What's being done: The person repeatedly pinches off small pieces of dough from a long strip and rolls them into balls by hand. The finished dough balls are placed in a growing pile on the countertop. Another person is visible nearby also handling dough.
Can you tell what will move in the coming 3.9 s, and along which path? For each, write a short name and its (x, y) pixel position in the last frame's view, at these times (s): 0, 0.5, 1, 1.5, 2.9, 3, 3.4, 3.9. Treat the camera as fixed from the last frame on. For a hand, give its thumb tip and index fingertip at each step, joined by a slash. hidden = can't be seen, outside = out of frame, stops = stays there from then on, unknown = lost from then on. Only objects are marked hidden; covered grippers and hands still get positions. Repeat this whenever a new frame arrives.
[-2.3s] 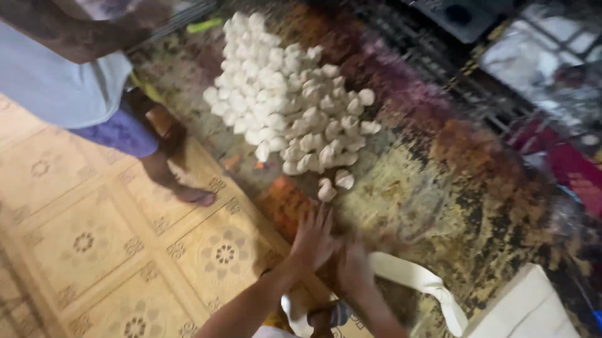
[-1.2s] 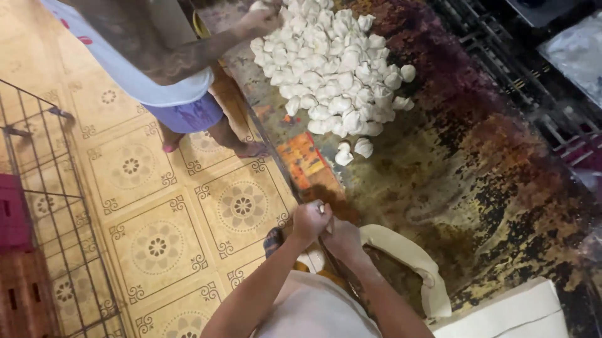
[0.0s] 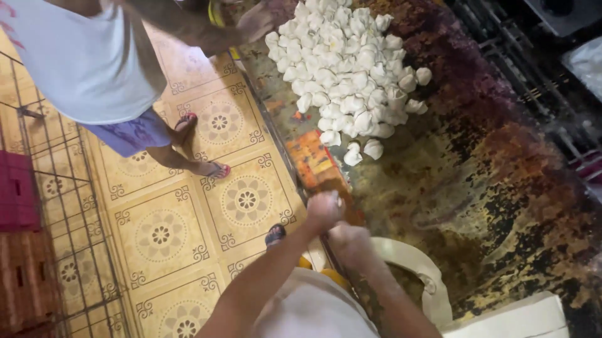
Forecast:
long dough strip: (414, 261) (415, 269) (418, 270) (421, 276) (402, 268) stops
small dough ball: hidden hidden hidden hidden (330, 131) (330, 132) (336, 164) (373, 192)
left hand: (344, 202)/(334, 203) (348, 237)/(350, 227) (356, 217)/(346, 220) (349, 240)/(358, 235) (333, 137)/(321, 135) (332, 137)/(321, 132) (334, 160)/(346, 159) (362, 191)/(371, 181)
right hand: (330, 240)/(337, 242) (346, 251)/(353, 241) (349, 237)/(354, 237) (346, 247)/(353, 225) (356, 232)/(362, 223) (344, 220)/(348, 211) (328, 170)/(335, 164) (370, 203)/(378, 198)

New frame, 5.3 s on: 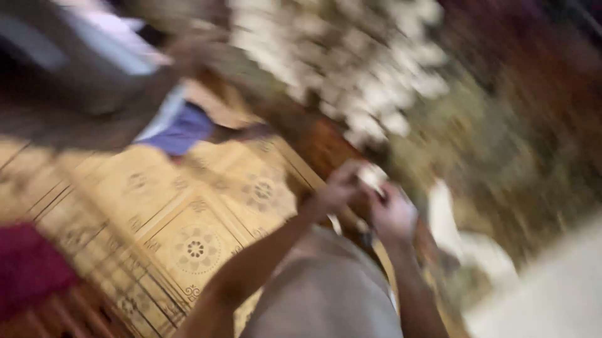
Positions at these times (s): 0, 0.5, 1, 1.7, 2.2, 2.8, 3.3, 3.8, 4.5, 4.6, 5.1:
long dough strip: (458, 243) (458, 243) (458, 243) (458, 243) (458, 243) (463, 249) (449, 240) (415, 217) (450, 243) (447, 246) (448, 249)
small dough ball: (372, 177) (351, 157) hidden hidden hidden hidden hidden hidden hidden hidden hidden
left hand: (368, 188)/(370, 168) (347, 177)/(344, 158) (370, 185)/(370, 164) (381, 131)/(375, 102) (407, 221)/(414, 194) (457, 223)/(442, 199) (456, 225)/(458, 208) (412, 221)/(424, 212) (429, 240)/(421, 227) (424, 233)/(419, 227) (437, 225)/(425, 224)
right hand: (368, 189)/(380, 188) (385, 199)/(386, 198) (374, 196)/(376, 194) outside unknown

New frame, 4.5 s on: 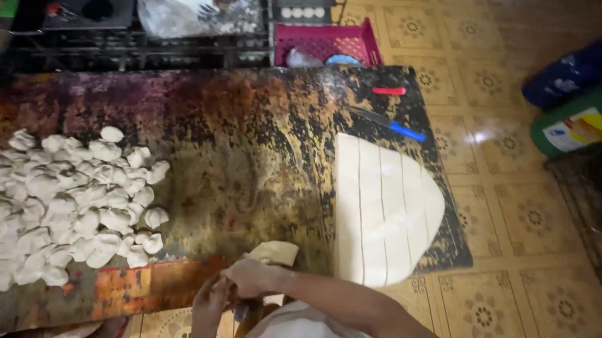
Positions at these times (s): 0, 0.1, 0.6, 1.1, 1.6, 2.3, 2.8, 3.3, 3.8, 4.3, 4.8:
long dough strip: (272, 253) (272, 258) (273, 259) (278, 256) (282, 253) (241, 270) (283, 263) (258, 258) (235, 265) (238, 267) hidden
left hand: (225, 283)/(221, 276) (223, 280)/(223, 276) (217, 268)/(212, 275) (180, 261)/(134, 254) (233, 278)/(230, 270) (224, 274)/(222, 270) (222, 262)/(219, 270) (213, 283)/(208, 263) (220, 273)/(225, 281) (207, 269)/(211, 277) (234, 285)/(233, 271)
right hand: (232, 295)/(235, 292) (227, 292)/(229, 287) (218, 285)/(227, 278) (203, 276)/(211, 271) (244, 277)/(240, 265) (235, 294)/(225, 259) (235, 282)/(241, 277) (222, 292)/(201, 270) (237, 290)/(224, 254) (226, 286)/(234, 277) (236, 293)/(216, 276)

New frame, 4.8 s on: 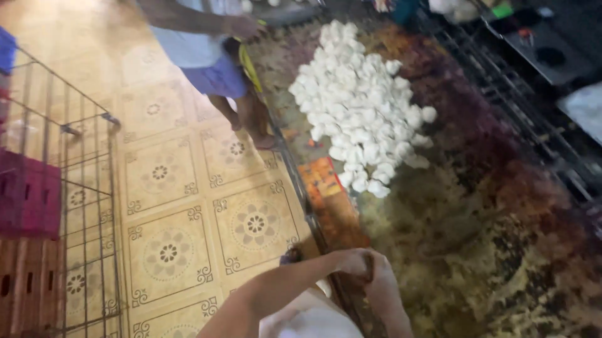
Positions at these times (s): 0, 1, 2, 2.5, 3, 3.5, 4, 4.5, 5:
long dough strip: outside outside outside outside (392, 290) (451, 311) stops
left hand: (370, 276)/(377, 269) (375, 217)/(369, 209) outside outside/(511, 325) (370, 253)/(368, 237) (369, 271)/(369, 267) (380, 252)/(371, 254) (377, 273)/(383, 261) (394, 269)/(388, 267)
right hand: (366, 281)/(373, 256) (345, 249)/(356, 253) outside outside outside (400, 299)/(419, 278) (366, 270)/(372, 275) (368, 281)/(379, 263) (376, 282)/(397, 264)

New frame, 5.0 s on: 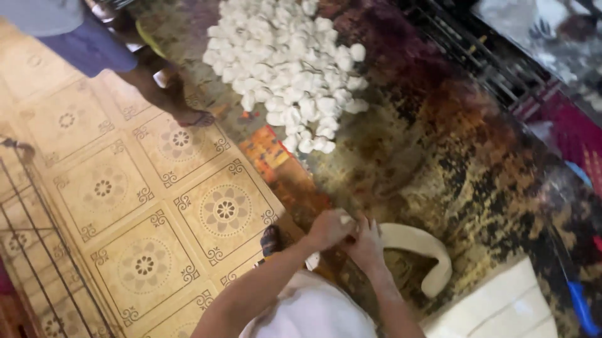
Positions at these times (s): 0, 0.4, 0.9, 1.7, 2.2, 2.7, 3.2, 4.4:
long dough strip: (417, 240) (420, 245) (422, 244) (428, 249) (423, 253) (422, 253) (425, 254) (416, 261)
left hand: (354, 220)/(349, 219) (350, 210)/(343, 213) (351, 233)/(356, 220) (366, 219)/(356, 221) (362, 233)/(361, 199) (360, 228)/(359, 222) (361, 193)/(349, 195) (367, 223)/(356, 228)
right hand: (341, 236)/(357, 213) (340, 229)/(349, 230) (345, 236)/(354, 217) (355, 231)/(361, 237) (344, 232)/(357, 211) (356, 236)/(370, 220) (351, 232)/(357, 230) (355, 239)/(362, 239)

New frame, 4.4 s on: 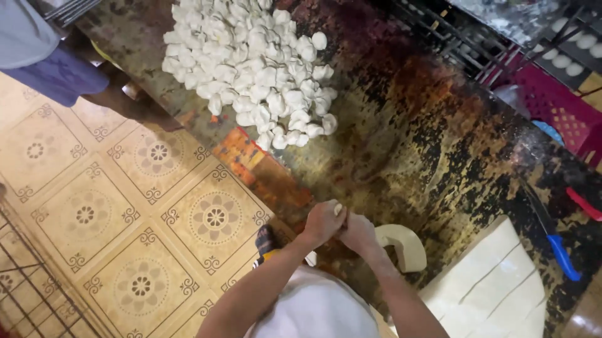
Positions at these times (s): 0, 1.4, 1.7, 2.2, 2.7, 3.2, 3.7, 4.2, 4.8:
long dough strip: (401, 238) (383, 248) (372, 241) (364, 237) (369, 242) (312, 231) (309, 225) (313, 226) (314, 209)
left hand: (347, 209)/(337, 216) (344, 204)/(334, 209) (335, 188)/(315, 149) (332, 216)/(333, 213) (342, 216)/(340, 215) (314, 175)/(303, 171) (312, 225)/(315, 218) (306, 221)/(310, 207) (321, 202)/(316, 207)
right hand: (339, 227)/(346, 225) (338, 227)/(341, 225) (332, 207)/(338, 206) (332, 229)/(342, 227) (331, 233)/(343, 212) (312, 233)/(317, 230) (310, 240)/(317, 218) (317, 233)/(322, 225) (315, 221)/(320, 214)

